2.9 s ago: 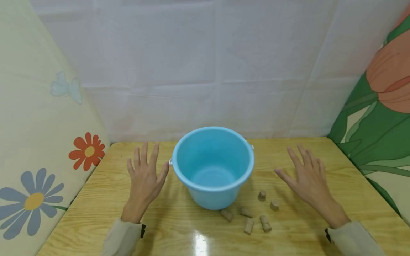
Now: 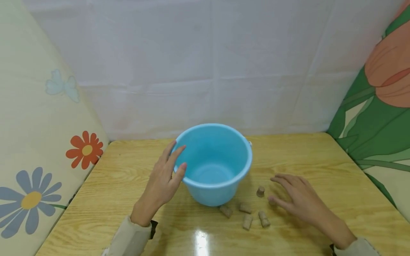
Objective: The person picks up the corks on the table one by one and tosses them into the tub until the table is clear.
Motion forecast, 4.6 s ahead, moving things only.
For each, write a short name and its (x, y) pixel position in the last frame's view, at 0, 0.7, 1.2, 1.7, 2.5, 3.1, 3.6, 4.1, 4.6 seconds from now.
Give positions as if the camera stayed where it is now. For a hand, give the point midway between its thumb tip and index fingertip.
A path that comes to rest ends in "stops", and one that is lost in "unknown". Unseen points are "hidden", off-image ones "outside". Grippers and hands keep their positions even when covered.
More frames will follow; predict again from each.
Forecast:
tan cork: (272, 201) (272, 201) (272, 201) (273, 198) (273, 187) (271, 178) (271, 166) (262, 157) (250, 155)
right hand: (272, 191) (274, 201) (275, 202) (276, 199) (276, 187) (274, 177) (277, 167) (268, 157) (256, 157)

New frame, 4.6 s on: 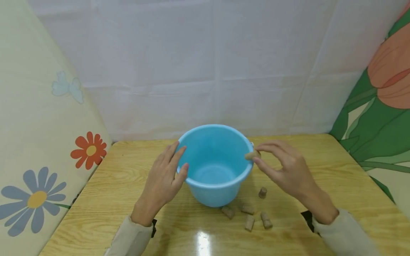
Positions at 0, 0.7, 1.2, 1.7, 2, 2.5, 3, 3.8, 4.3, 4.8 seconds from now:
tan cork: (252, 155) (242, 157) (240, 158) (241, 167) (220, 178) hidden hidden hidden hidden hidden
right hand: (258, 157) (247, 158) (245, 158) (244, 159) (246, 159) (256, 161) (261, 165) (266, 177) (266, 183) (265, 187)

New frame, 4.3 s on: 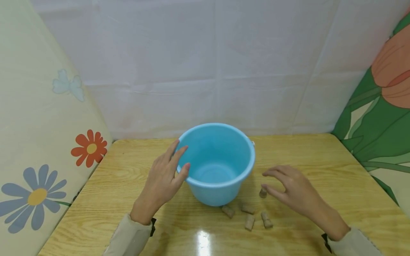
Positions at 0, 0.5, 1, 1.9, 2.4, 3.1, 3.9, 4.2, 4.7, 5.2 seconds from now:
brown cork: (263, 193) (263, 193) (263, 193) (263, 193) (263, 192) (263, 192) (264, 190) (266, 188) (268, 177) (266, 175)
right hand: (267, 183) (265, 186) (265, 188) (265, 191) (265, 193) (267, 192) (269, 191) (271, 188) (274, 179) (272, 176)

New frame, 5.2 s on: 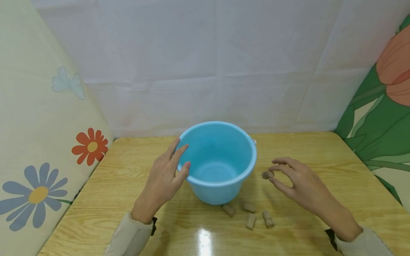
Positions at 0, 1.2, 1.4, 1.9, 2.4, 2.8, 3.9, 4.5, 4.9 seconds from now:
brown cork: (268, 174) (268, 156) (265, 154) (258, 152) (253, 152) (246, 154) (243, 158) (222, 177) (222, 177)
right hand: (274, 175) (276, 159) (274, 157) (266, 154) (259, 154) (252, 155) (245, 158) (246, 157) (249, 155)

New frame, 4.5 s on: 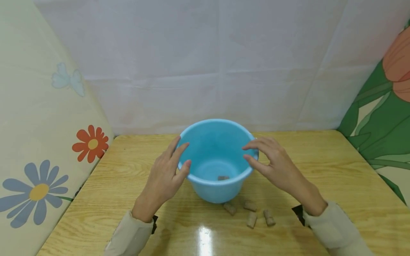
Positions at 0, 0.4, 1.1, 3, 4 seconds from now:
right hand: (247, 156) (251, 154) (261, 156) (272, 184) (270, 200)

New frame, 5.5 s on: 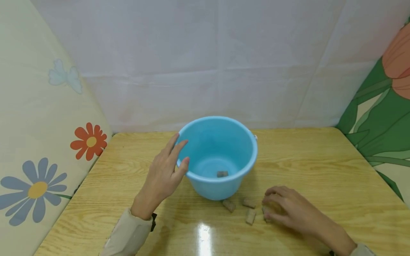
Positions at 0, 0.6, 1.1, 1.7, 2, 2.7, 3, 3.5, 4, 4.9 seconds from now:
tan cork: (267, 214) (267, 214) (267, 213) (265, 206) (265, 201) (267, 189) (268, 184) (266, 175) (265, 166) (253, 155)
right hand: (266, 212) (266, 217) (265, 217) (266, 209) (265, 205) (268, 192) (268, 187) (269, 177) (268, 169) (255, 157)

